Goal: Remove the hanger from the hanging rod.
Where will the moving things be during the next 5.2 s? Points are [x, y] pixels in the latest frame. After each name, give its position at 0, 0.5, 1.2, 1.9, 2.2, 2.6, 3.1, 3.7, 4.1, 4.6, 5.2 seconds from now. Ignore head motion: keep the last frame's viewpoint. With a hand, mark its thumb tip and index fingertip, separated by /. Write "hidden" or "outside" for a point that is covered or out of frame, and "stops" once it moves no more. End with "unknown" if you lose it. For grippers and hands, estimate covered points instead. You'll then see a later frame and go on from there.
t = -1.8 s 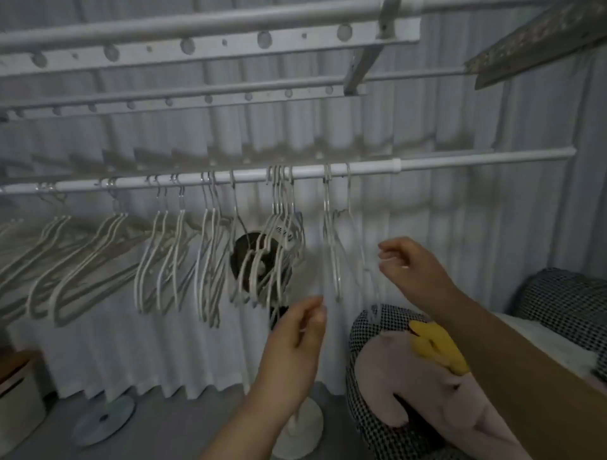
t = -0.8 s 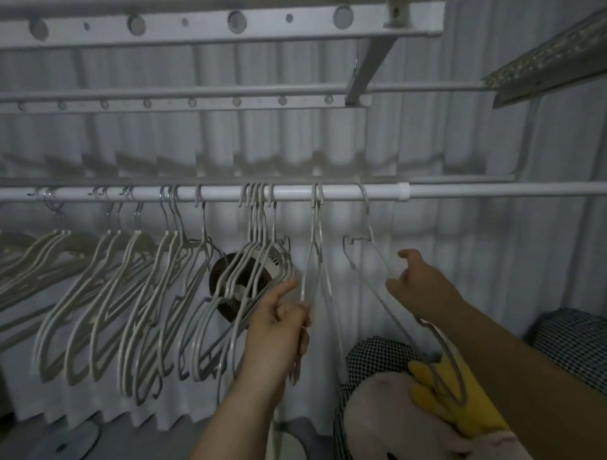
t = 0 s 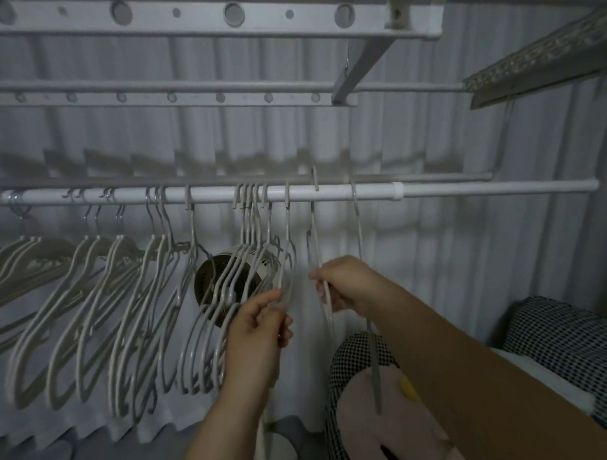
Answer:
white wire hanger: [367, 308] [367, 308] [367, 308] [367, 308] [367, 308] [367, 308] [367, 297] [348, 303] [396, 303] [412, 312] [403, 310]
white wire hanger: [323, 280] [348, 307] outside hidden outside outside [357, 340] [330, 321] [333, 296] [367, 308] [377, 301]
left hand: [279, 298]/[285, 285] [299, 331]/[277, 292] outside unknown
right hand: [311, 279]/[317, 284] [333, 298]/[338, 307] outside unknown

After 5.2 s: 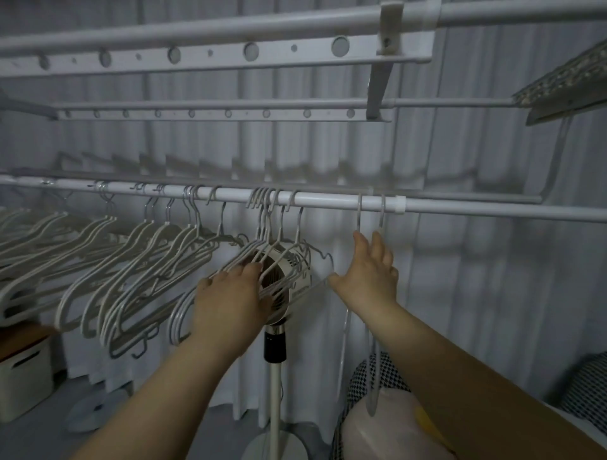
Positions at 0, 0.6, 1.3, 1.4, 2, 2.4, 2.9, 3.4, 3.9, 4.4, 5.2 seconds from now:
white wire hanger: [378, 318] [391, 318] [403, 324] [404, 326] [387, 332] [387, 332] [387, 332] [387, 332] [387, 332] [405, 318] [412, 314]
white wire hanger: [351, 304] [380, 318] [392, 323] [395, 327] [378, 335] [378, 335] [378, 335] [378, 335] [378, 335] [396, 319] [402, 315]
white wire hanger: [280, 275] [284, 273] [287, 301] [278, 334] outside outside outside outside outside [293, 346] [344, 293]
left hand: [269, 284]/[259, 258] [263, 275]/[265, 279] [287, 290]/[282, 298] [276, 317]/[274, 329] outside outside outside outside outside [304, 285]/[320, 282] [326, 243]/[325, 237]
right hand: [327, 269]/[353, 226] [375, 284]/[378, 253] [386, 291]/[384, 252] [379, 288]/[374, 246] [224, 350]/[231, 305] outside outside outside [333, 320]/[339, 292] [375, 280]/[391, 248] [379, 245]/[383, 216]

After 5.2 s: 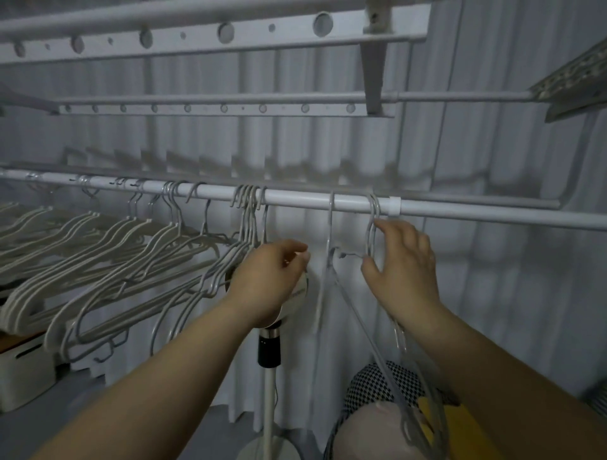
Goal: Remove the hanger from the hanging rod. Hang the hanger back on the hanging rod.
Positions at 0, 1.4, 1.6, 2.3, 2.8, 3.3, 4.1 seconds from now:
white wire hanger: [396, 332] [389, 329] [398, 334] [340, 389] [340, 389] [340, 389] hidden
white wire hanger: [385, 332] [379, 329] [388, 335] [328, 388] [328, 388] [328, 388] hidden
white wire hanger: [322, 304] [353, 329] [367, 335] [301, 381] [301, 381] [301, 381] hidden
white wire hanger: [242, 289] [266, 279] [267, 310] outside outside outside [177, 396]
left hand: [303, 247]/[305, 241] [264, 262]/[258, 270] [267, 288]/[261, 299] outside outside unknown
right hand: [362, 252]/[370, 218] [360, 228]/[351, 189] [360, 233]/[354, 203] [219, 387]/[215, 382] outside outside [323, 251]/[324, 209]

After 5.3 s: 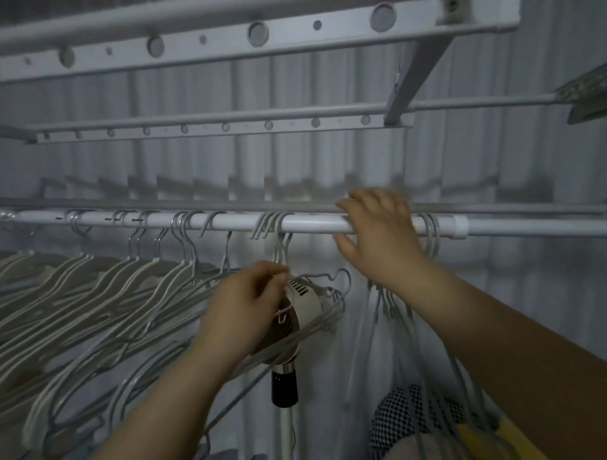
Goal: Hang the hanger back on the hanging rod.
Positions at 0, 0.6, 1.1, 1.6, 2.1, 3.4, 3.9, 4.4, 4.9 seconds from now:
white wire hanger: [365, 313] [364, 345] hidden hidden hidden hidden hidden hidden hidden
white wire hanger: [261, 327] [260, 330] [351, 342] [373, 348] [377, 353] [364, 378] stops
white wire hanger: hidden [238, 332] [230, 326] [208, 318] [223, 312] outside hidden hidden outside
left hand: [281, 269]/[294, 267] [239, 300]/[238, 300] [245, 298]/[240, 271] [209, 292]/[215, 287] [204, 282]/[210, 278] outside outside unknown
right hand: [332, 231]/[338, 209] [273, 235]/[284, 203] [333, 236]/[334, 209] [358, 234]/[357, 209] [356, 236]/[353, 211] [236, 398]/[259, 422] outside outside [289, 287]/[291, 280]

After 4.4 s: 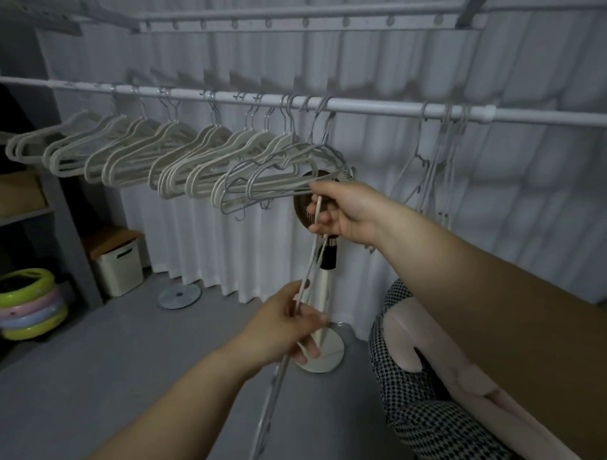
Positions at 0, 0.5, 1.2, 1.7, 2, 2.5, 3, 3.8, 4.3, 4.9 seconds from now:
white wire hanger: [294, 332] [314, 251] [372, 182] [375, 186] [395, 184] [387, 194] [403, 193] [404, 197] hidden hidden
white wire hanger: [299, 171] [299, 171] [299, 171] [299, 171] [299, 171] [300, 171] [303, 166] [339, 158] [325, 209] [234, 274]
left hand: [328, 311]/[319, 282] [317, 228]/[331, 223] [383, 155]/[392, 154] [389, 157]/[391, 155] [345, 138]/[349, 141] [295, 161]/[294, 148] [299, 151]/[298, 157] [330, 149]/[328, 151] [316, 187]/[315, 187] [168, 269]/[176, 268]
right hand: [304, 184]/[310, 197] [369, 143]/[368, 141] [413, 118]/[419, 99] [412, 114]/[418, 106] [385, 116]/[397, 111] [397, 118]/[395, 100] [402, 118]/[399, 95] [411, 152]/[404, 135] [385, 144]/[381, 111] [240, 193]/[249, 208]

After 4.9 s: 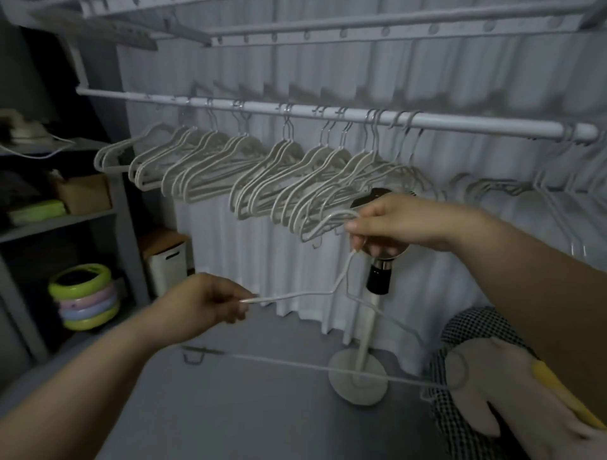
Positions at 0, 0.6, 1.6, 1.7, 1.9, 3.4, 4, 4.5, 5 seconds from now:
white wire hanger: [327, 327] [358, 388] [409, 284] [409, 258] [418, 229] [471, 220] [488, 230] [513, 231] [511, 233]
white wire hanger: [365, 197] [365, 197] [365, 197] [365, 197] [365, 197] [366, 188] [379, 192] [421, 195] [420, 198]
left hand: [245, 307]/[256, 309] [244, 299]/[242, 288] [414, 248]/[434, 250] [421, 222]/[441, 223] [429, 191]/[451, 191] [369, 175]/[365, 162] [382, 175]/[379, 176] [423, 175]/[420, 178] [421, 176]/[418, 178]
right hand: [338, 226]/[350, 246] [351, 233]/[364, 263] [496, 198]/[484, 191] [521, 176]/[510, 163] [545, 154]/[538, 120] [496, 144]/[499, 109] [519, 164]/[518, 131] [524, 150]/[519, 114] [528, 149]/[514, 114]

